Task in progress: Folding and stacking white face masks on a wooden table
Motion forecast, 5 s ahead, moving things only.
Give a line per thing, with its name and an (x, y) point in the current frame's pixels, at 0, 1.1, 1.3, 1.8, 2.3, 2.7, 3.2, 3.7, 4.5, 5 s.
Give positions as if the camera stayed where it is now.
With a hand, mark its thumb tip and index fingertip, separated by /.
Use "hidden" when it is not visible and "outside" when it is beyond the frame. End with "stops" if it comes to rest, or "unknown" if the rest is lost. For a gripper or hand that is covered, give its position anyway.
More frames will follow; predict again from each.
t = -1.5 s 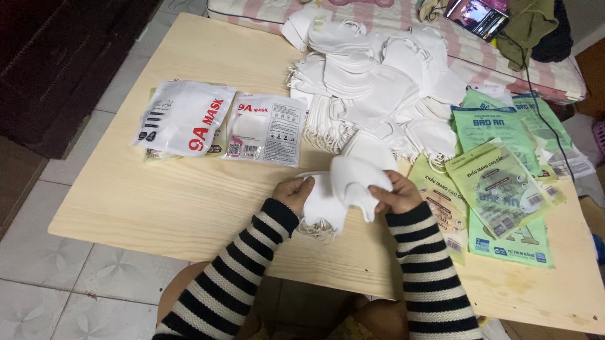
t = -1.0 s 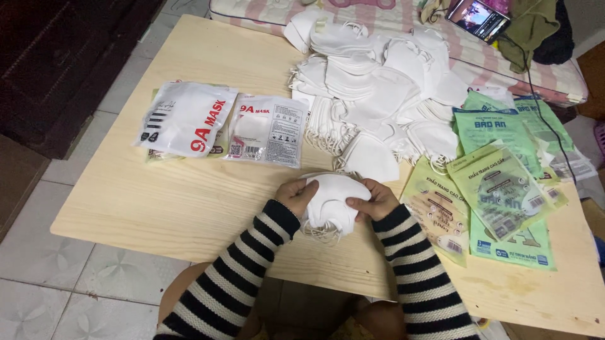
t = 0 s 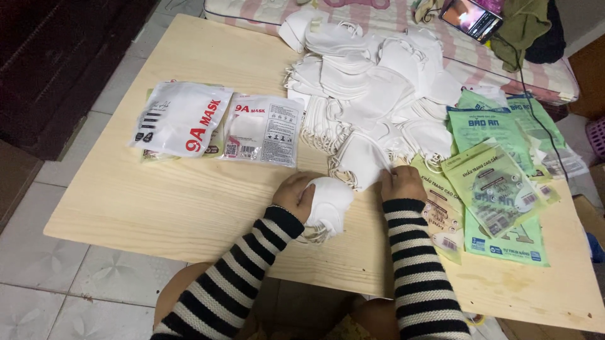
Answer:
white face mask: (364, 159) (328, 193) (330, 194) (330, 195) hidden hidden hidden hidden hidden hidden
white face mask: hidden (365, 155) (365, 155) (363, 161) (342, 188) (328, 193) (330, 197) (330, 197) (324, 198) hidden
white face mask: hidden hidden hidden hidden (362, 155) (362, 155) (362, 155) (359, 157) (362, 164) (330, 199)
left hand: (313, 182)/(315, 174) (310, 174)/(311, 172) (310, 175)/(312, 174) (309, 176)/(310, 175) (304, 169)/(304, 169) (310, 176)/(311, 173) (309, 176)/(313, 176) (316, 178)/(314, 175) (315, 177)/(309, 177) (316, 180)/(315, 180)
right hand: (386, 171)/(395, 173) (351, 184)/(354, 184) (371, 169)/(388, 162) (387, 164)/(390, 163) (365, 180)/(368, 177) (352, 180)/(356, 181) (375, 174)/(386, 171) (369, 174)/(384, 165) (376, 170)/(386, 169) (345, 193)/(348, 189)

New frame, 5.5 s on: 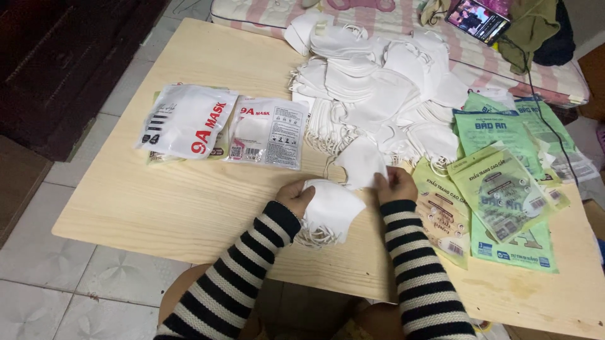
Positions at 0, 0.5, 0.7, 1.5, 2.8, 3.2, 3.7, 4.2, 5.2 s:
stack of white face masks: (329, 212) (325, 211) (324, 214) (319, 212) (323, 219) (321, 218) (372, 173) (374, 175) (379, 171)
white face mask: (362, 161) (367, 175) (344, 191) (348, 197) (325, 210) (282, 167) (312, 188) (319, 201) (330, 205)
left hand: (319, 184)/(317, 182) (319, 183)/(317, 184) (316, 178)/(312, 179) (312, 178)/(306, 176) (309, 193)/(309, 191) (258, 160)/(263, 156) (288, 172)/(292, 167) (304, 182)/(310, 180) (314, 182)/(319, 183)
right hand: (377, 177)/(388, 169) (396, 175)/(404, 165) (372, 189)/(376, 182) (367, 191)/(370, 182) (346, 201)/(349, 192) (322, 219)/(340, 185) (376, 180)/(395, 156) (387, 177)/(393, 161) (380, 179)/(389, 168)

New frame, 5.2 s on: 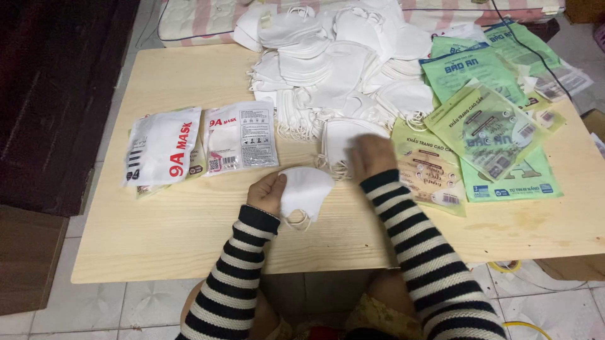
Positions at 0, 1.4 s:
right hand: (351, 151)/(357, 138) (344, 155)/(345, 150)

